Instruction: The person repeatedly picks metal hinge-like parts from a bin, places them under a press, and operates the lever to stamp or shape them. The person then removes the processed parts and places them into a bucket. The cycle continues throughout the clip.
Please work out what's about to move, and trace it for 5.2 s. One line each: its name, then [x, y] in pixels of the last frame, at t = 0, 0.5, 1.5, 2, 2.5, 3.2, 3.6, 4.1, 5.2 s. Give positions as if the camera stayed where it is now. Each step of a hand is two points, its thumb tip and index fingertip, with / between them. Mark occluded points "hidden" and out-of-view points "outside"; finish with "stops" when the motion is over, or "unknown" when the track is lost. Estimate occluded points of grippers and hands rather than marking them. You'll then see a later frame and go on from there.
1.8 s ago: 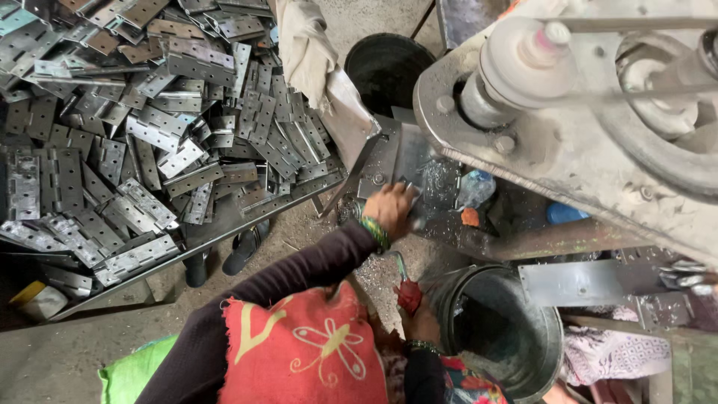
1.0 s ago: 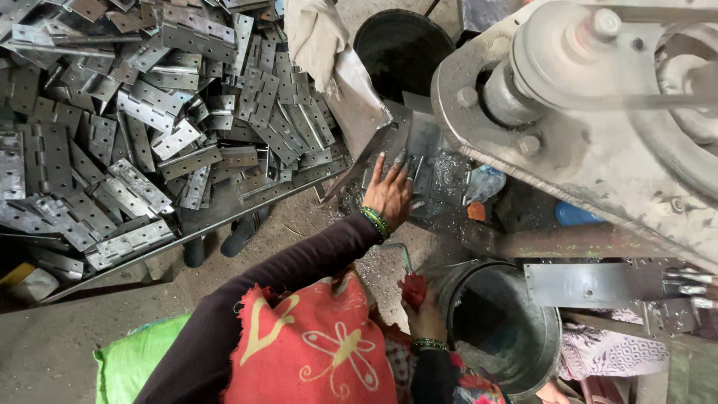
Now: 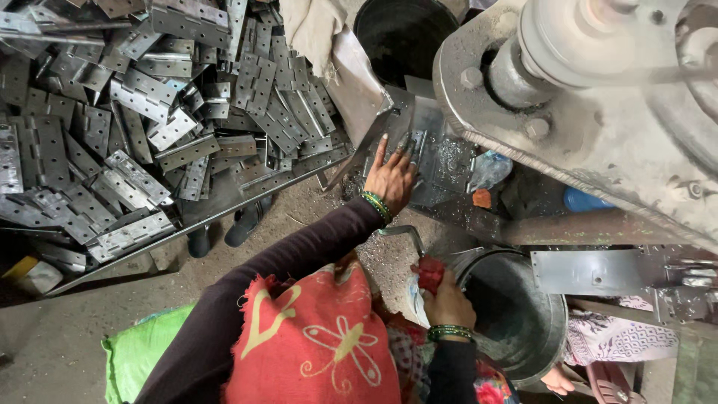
steel hinge: [417, 154] [419, 147] [426, 128] [414, 88] hidden hidden hidden hidden hidden
steel hinge: [279, 126] [279, 126] [279, 126] [279, 126] [279, 126] [279, 126] [296, 116] [293, 117] [411, 163]
left hand: [410, 177]/[411, 166] [403, 179]/[407, 166] [413, 173]/[416, 156] [415, 186]/[413, 160] [263, 147]/[281, 126] [280, 138]/[292, 129] [284, 136]/[294, 125] [297, 136]/[304, 126] [409, 180]/[413, 163]
right hand: [424, 296]/[446, 281] [423, 294]/[446, 275] [405, 290]/[426, 281] [407, 294]/[435, 269] [405, 293]/[425, 282] [406, 293]/[424, 283] [406, 293]/[425, 282] [405, 291]/[425, 282] [423, 288]/[451, 276]

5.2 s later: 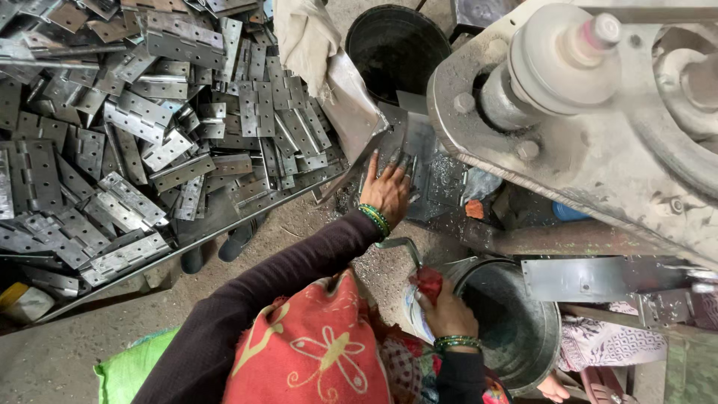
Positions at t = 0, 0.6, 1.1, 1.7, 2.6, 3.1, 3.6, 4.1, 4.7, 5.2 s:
metal lever with red cloth-wrapped handle: [421, 268] [418, 270] [420, 269] [420, 269] [407, 274] [416, 271] [405, 273] stops
steel hinge: [406, 180] [412, 166] [414, 159] [417, 148] [417, 144] [423, 195] [424, 193] [412, 185] [411, 181] [414, 169]
left hand: [403, 195]/[406, 177] [402, 190]/[405, 176] [401, 184]/[406, 167] [406, 168]/[412, 153] [407, 164]/[412, 146] [406, 234]/[403, 195] [423, 200]/[420, 194] [415, 210]/[400, 190] [402, 202]/[404, 185] [399, 202]/[405, 177]
right hand: [420, 300]/[447, 287] [417, 307]/[442, 294] [424, 306]/[445, 296] [424, 308]/[443, 293] [400, 303]/[424, 287] [412, 304]/[434, 286] [398, 299]/[421, 284] [397, 297]/[421, 286] [403, 302]/[426, 294] [402, 303]/[423, 293]

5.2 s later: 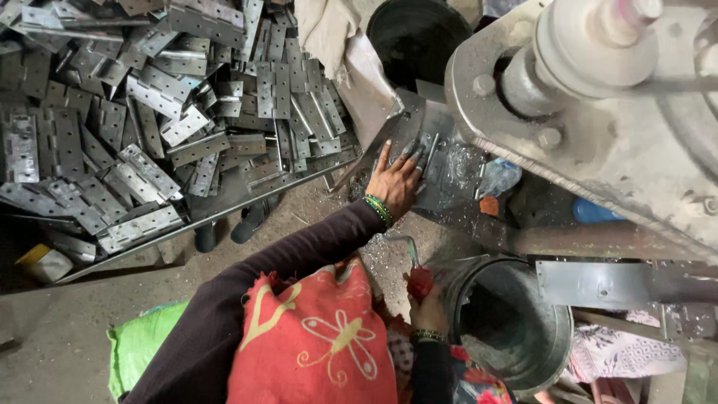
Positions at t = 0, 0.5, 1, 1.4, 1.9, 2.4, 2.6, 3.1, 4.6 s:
steel hinge: [429, 158] [431, 147] [431, 145] [433, 144] [434, 134] [434, 130] [435, 129] hidden hidden
steel hinge: [289, 146] [289, 146] [289, 146] [289, 146] [289, 146] [289, 146] [289, 146] [289, 146] [417, 189]
left hand: [411, 192]/[419, 167] [411, 179]/[419, 159] [412, 182]/[416, 168] [410, 186]/[413, 170] [418, 175]/[421, 160] [419, 180]/[421, 163] [417, 180]/[424, 169] [388, 203]/[398, 183] [400, 206]/[402, 209]
right hand: [408, 295]/[430, 287] [413, 295]/[436, 283] [424, 299]/[446, 284] [420, 299]/[443, 283] [412, 297]/[435, 287] [408, 298]/[424, 293] [416, 300]/[438, 283] [411, 297]/[432, 285] [410, 297]/[430, 288]

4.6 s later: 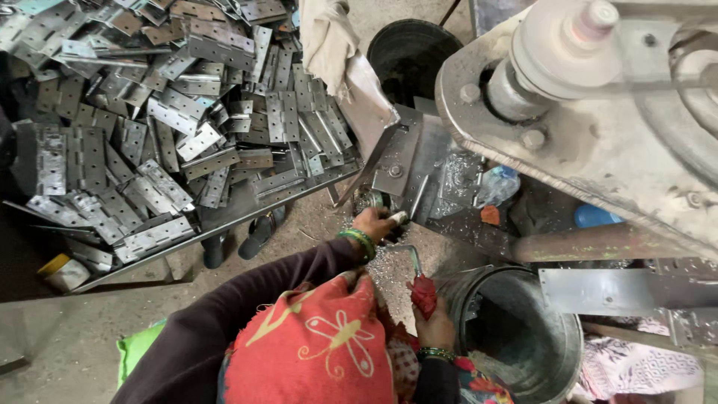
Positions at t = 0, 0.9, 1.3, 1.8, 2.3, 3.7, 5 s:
metal lever with red cloth-wrapped handle: [420, 277] [420, 277] [426, 276] [432, 270] [431, 272] [418, 276] [432, 271]
steel hinge: [417, 199] [422, 177] [428, 163] [428, 155] [429, 151] [434, 178] [430, 177]
left hand: [401, 215]/[403, 218] [411, 199]/[416, 179] [417, 187]/[420, 176] [410, 185]/[420, 166] [414, 174]/[422, 157] [432, 191]/[424, 184] [412, 194]/[418, 177]
right hand: [415, 307]/[435, 298] [409, 300]/[433, 296] [421, 301]/[448, 289] [433, 308]/[455, 292] [429, 309]/[451, 293] [410, 301]/[435, 292] [433, 308]/[455, 293]

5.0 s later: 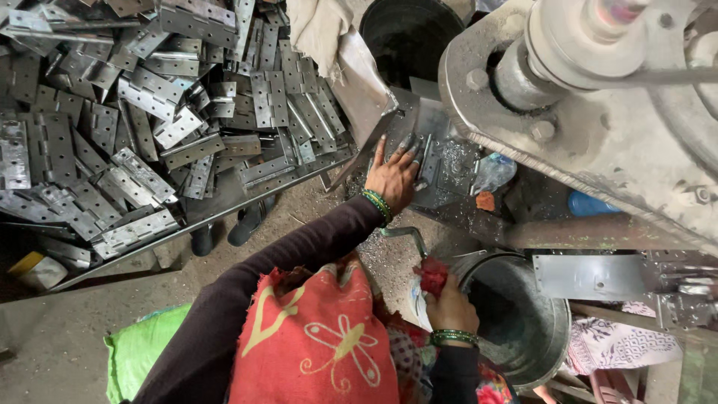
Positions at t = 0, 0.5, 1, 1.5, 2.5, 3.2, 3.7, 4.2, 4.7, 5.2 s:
metal lever with red cloth-wrapped handle: [426, 259] [423, 262] [414, 266] [414, 265] [423, 262] [413, 263] [413, 264] [413, 264] [428, 255] [425, 262]
steel hinge: [426, 164] [424, 156] [424, 153] [427, 140] [433, 108] hidden hidden hidden hidden hidden
steel hinge: [297, 146] [297, 146] [297, 146] [297, 146] [297, 146] [292, 147] [327, 167] [422, 178] [418, 164] [419, 165]
left hand: [408, 182]/[414, 165] [407, 181]/[411, 168] [410, 187]/[412, 172] [410, 175]/[416, 154] [419, 179]/[423, 156] [279, 165]/[292, 152] [317, 177]/[323, 164] [393, 209]/[399, 197] [413, 188]/[415, 163] [405, 189]/[409, 173]
right hand: [428, 296]/[450, 281] [420, 295]/[443, 281] [411, 293]/[435, 278] [410, 294]/[432, 280] [421, 297]/[441, 284] [407, 293]/[425, 286] [407, 294]/[426, 286] [407, 294]/[426, 285] [428, 289]/[453, 276] [421, 297]/[442, 284]

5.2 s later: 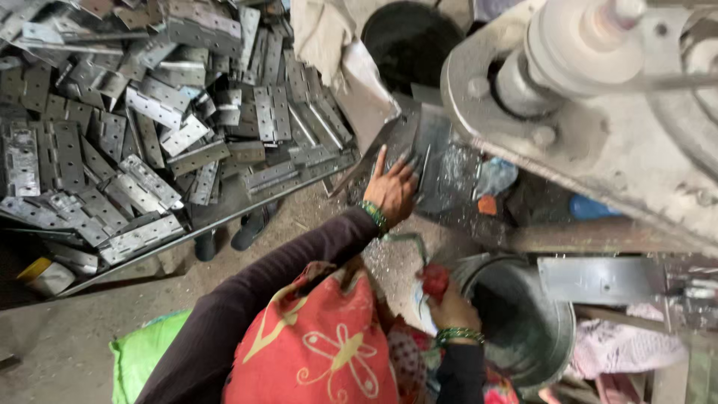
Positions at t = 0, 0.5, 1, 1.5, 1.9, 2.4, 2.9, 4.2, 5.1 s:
steel hinge: [422, 168] [426, 158] [426, 157] [425, 147] [425, 147] [428, 144] [428, 134] [426, 187] [421, 173]
left hand: [408, 193]/[412, 177] [412, 182]/[418, 165] [409, 185]/[419, 159] [410, 172]/[418, 152] [412, 170]/[418, 153] [413, 166]/[423, 146] [415, 160]/[416, 150] [433, 223]/[432, 198] [416, 201]/[416, 169]
right hand: [425, 300]/[446, 287] [418, 296]/[446, 276] [412, 298]/[433, 288] [424, 297]/[448, 286] [433, 298]/[454, 287] [418, 297]/[442, 279] [410, 299]/[432, 285] [410, 295]/[432, 282] [419, 291]/[447, 279]

